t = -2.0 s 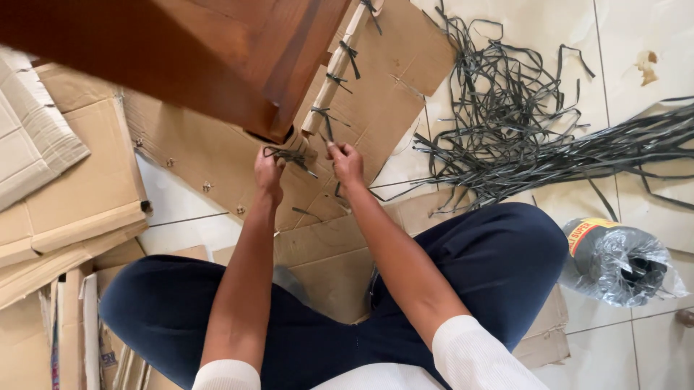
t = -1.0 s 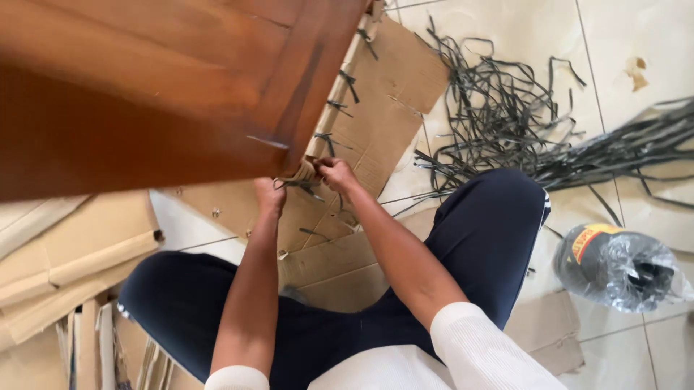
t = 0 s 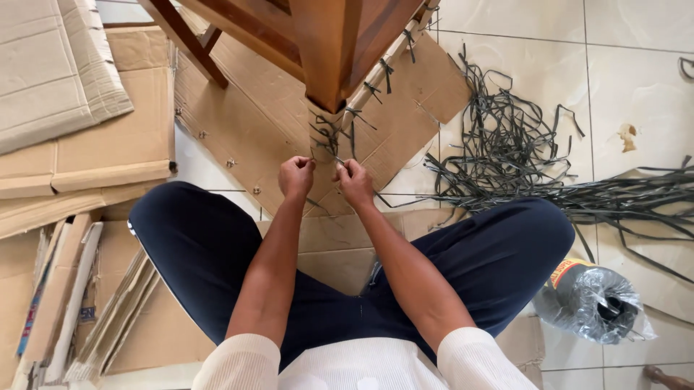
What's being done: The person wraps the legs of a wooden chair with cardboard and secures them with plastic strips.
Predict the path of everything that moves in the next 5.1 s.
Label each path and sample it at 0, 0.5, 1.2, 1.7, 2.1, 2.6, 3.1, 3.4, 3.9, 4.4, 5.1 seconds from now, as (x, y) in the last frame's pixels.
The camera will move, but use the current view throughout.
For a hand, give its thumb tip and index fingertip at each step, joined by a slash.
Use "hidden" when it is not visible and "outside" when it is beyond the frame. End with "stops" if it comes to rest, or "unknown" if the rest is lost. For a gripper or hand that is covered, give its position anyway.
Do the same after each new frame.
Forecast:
black plastic strip: (329, 158) (324, 162) (327, 172) (328, 169) (327, 171) (329, 167) stops
small black-handled cutter: (340, 164) (338, 168) (334, 186) (341, 165) (339, 166) (341, 164) (343, 163) hidden hidden hidden hidden
left hand: (313, 161)/(310, 162) (314, 165)/(313, 166) (330, 170)/(328, 171) (331, 171)/(329, 172) (328, 176)/(330, 174) (326, 170)/(323, 167) (325, 160)/(324, 167) (320, 159)/(325, 164) (323, 162)/(325, 164) (326, 167)/(324, 163) (318, 168)/(317, 166)
right hand: (339, 165)/(339, 172) (333, 174)/(334, 179) (329, 183)/(324, 181) (333, 163)/(337, 163) (329, 163)/(337, 163) (334, 168)/(330, 160) (332, 164)/(335, 162) (334, 165)/(338, 160) (333, 162)/(338, 157) (335, 170)/(332, 162) (335, 168)/(341, 164)

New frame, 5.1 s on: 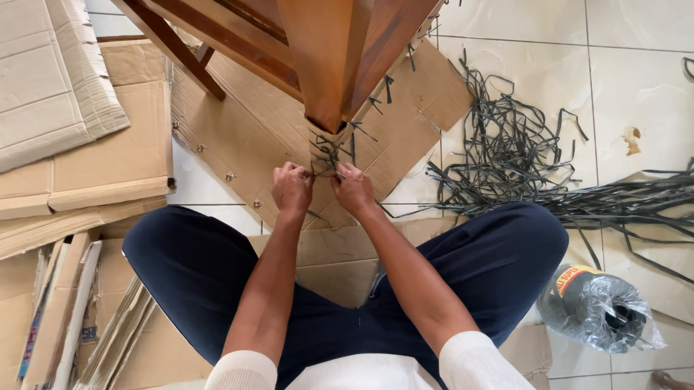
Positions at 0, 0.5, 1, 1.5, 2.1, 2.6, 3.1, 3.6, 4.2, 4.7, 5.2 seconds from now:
left hand: (313, 176)/(312, 174) (315, 175)/(312, 176) (325, 183)/(326, 183) (315, 176)/(312, 178) (316, 178)/(321, 170) (327, 185)/(325, 180) (325, 175)/(321, 176) (325, 170)/(323, 173) stops
right hand: (331, 176)/(337, 171) (344, 168)/(348, 167) (347, 168)/(352, 166) (347, 169)/(345, 167) (341, 174)/(338, 172) (332, 178)/(331, 175) (334, 178)/(338, 171) (332, 177)/(337, 173) (333, 174)/(337, 173) (333, 176)/(336, 171) (329, 175)/(330, 175)

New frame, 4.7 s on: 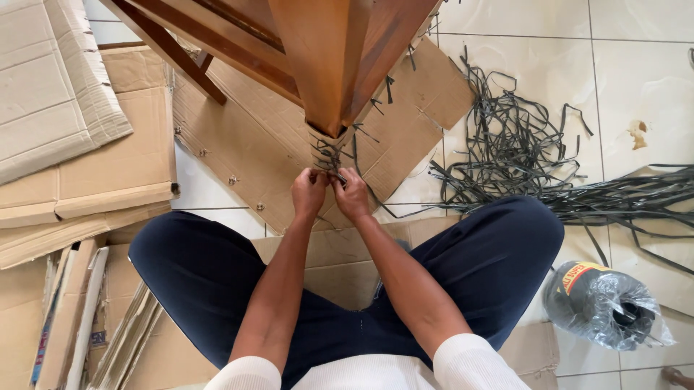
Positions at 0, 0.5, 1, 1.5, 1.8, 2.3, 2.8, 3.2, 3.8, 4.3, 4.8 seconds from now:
small black-handled cutter: (340, 180) (340, 177) (342, 178) (341, 179) (340, 181) (338, 183) (336, 189) (357, 197) (422, 178) (461, 157) hidden
left hand: (323, 171)/(323, 175) (322, 170)/(324, 173) (318, 170)/(320, 171) (315, 167)/(318, 170) (328, 175)/(331, 176) (326, 172)/(327, 176) (325, 169)/(325, 168) (321, 167)/(316, 167) (378, 181)/(374, 181) (387, 200)/(383, 198) (383, 195)/(380, 193)
right hand: (334, 177)/(337, 172) (330, 176)/(331, 177) (338, 179)/(342, 179) (342, 179)/(345, 180) (336, 182)/(341, 184) (335, 185)/(341, 186) (335, 190)/(341, 191) (354, 195)/(357, 196) (416, 174)/(418, 173) (459, 157)/(464, 153) (449, 157)/(450, 150)

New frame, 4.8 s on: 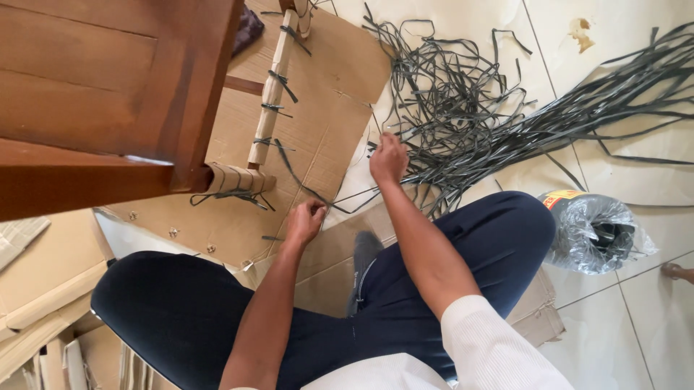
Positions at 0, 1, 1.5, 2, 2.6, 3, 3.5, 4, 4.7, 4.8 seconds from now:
black plastic strip: (377, 146) (305, 204) (291, 185) (268, 150) (273, 161) (276, 177) (274, 187) (273, 192) (267, 191) (267, 192)
left hand: (324, 208)/(322, 205) (304, 202)/(304, 202) (273, 195)/(268, 195) (241, 168)/(237, 161) (248, 178)/(240, 173) (262, 182)/(258, 182) (269, 186)/(270, 186) (272, 187)/(272, 188) stops
right hand: (380, 145)/(380, 137) (319, 175)/(312, 178) (314, 158)/(312, 162) (287, 151)/(288, 152) (282, 157)/(282, 154) (285, 171)/(286, 169) (277, 196)/(279, 197) (272, 206)/(268, 202) (262, 197)/(255, 191) (262, 196)/(255, 188)

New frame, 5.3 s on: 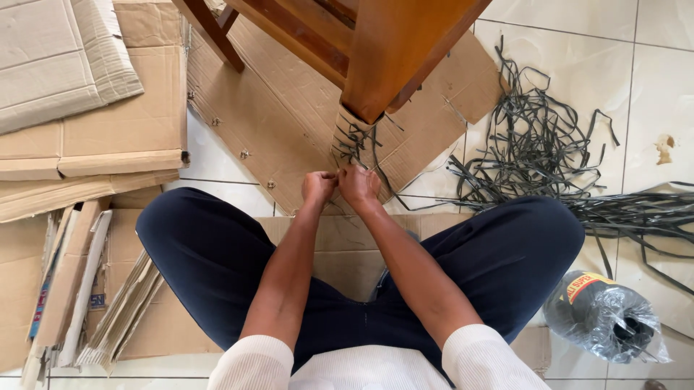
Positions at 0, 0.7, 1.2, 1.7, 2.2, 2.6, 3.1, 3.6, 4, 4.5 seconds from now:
black plastic strip: (338, 173) (338, 171) (340, 169) (341, 169) (341, 172) (346, 168) (350, 163) (348, 162) (349, 170) (347, 170)
left hand: (339, 174)/(334, 177) (336, 172)/(331, 171) (327, 160)/(336, 165) (337, 173)/(339, 170) (338, 173)/(339, 168) (333, 169)/(332, 169) (330, 170)/(327, 168) (328, 173)/(331, 164) (342, 178)/(345, 174) (342, 170)/(341, 173)
right hand: (339, 170)/(346, 174) (344, 174)/(341, 170) (344, 172)/(343, 168) (343, 171)/(346, 169) (344, 177)/(343, 172) (360, 173)/(363, 170) (370, 159)/(374, 159) (369, 166)/(366, 160) (352, 171)/(350, 167) (352, 171)/(356, 165)

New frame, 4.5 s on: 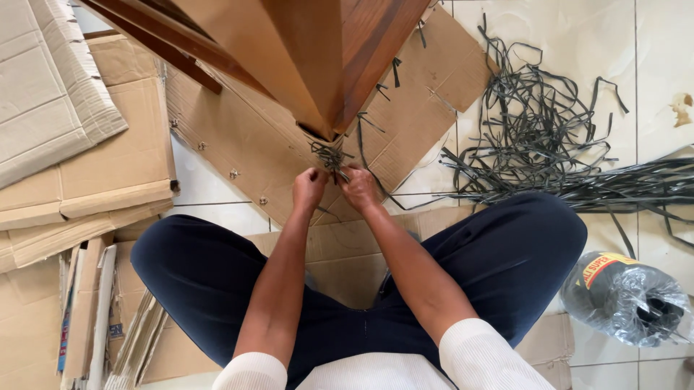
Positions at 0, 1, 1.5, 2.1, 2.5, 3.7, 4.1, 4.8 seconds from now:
small black-handled cutter: (343, 177) (342, 174) (341, 173) (342, 174) (344, 176) (344, 178) (341, 180) (341, 205)
left hand: (328, 174)/(327, 177) (327, 164)/(328, 171) (325, 169)/(327, 171) (326, 172)/(326, 169) (326, 170)/(325, 168) (332, 165)/(336, 170) (326, 163)/(329, 167) (315, 158)/(310, 157)
right hand: (336, 175)/(339, 168) (337, 171)/(340, 164) (337, 173)/(341, 164) (336, 174)/(340, 166) (337, 174)/(341, 170) (342, 181)/(345, 179) (342, 185)/(341, 182) (336, 210)/(339, 208)

